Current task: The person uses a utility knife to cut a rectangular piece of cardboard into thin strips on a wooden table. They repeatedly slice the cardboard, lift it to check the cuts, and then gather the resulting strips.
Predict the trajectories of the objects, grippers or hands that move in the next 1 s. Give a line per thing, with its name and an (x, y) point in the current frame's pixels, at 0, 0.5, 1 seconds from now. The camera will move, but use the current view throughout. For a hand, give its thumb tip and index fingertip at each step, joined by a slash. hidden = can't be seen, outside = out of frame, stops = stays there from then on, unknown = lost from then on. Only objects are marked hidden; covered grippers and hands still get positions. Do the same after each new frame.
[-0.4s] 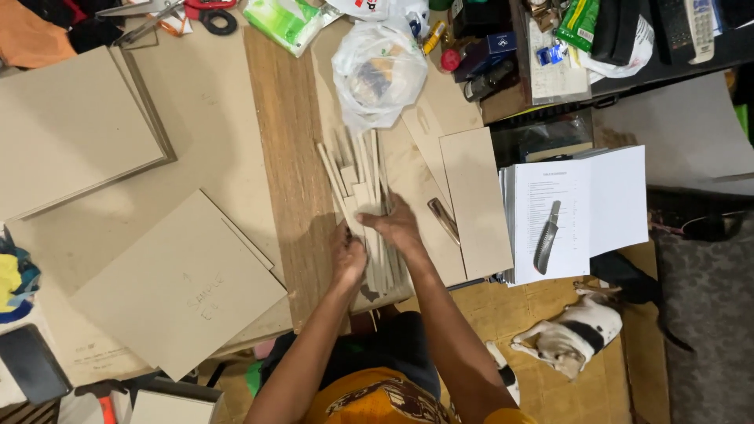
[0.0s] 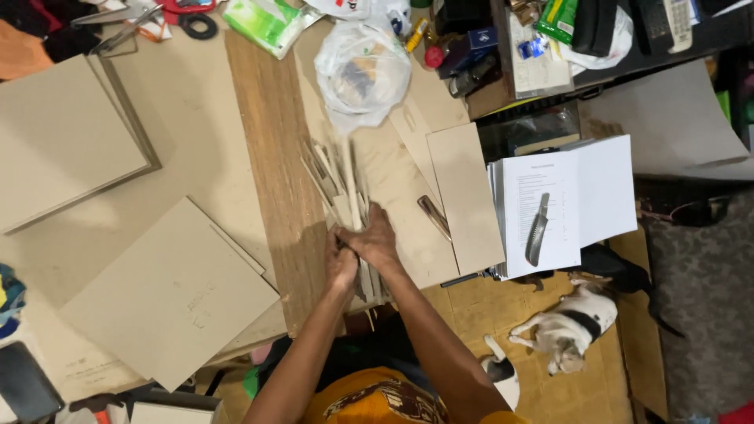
bundle of thin cardboard strips: (350, 210) (363, 214) (425, 185)
left hand: (346, 241)/(339, 225) (360, 250)/(352, 222) (416, 236)/(398, 166)
right hand: (338, 229)/(369, 205) (346, 235)/(360, 218) (385, 213)/(401, 182)

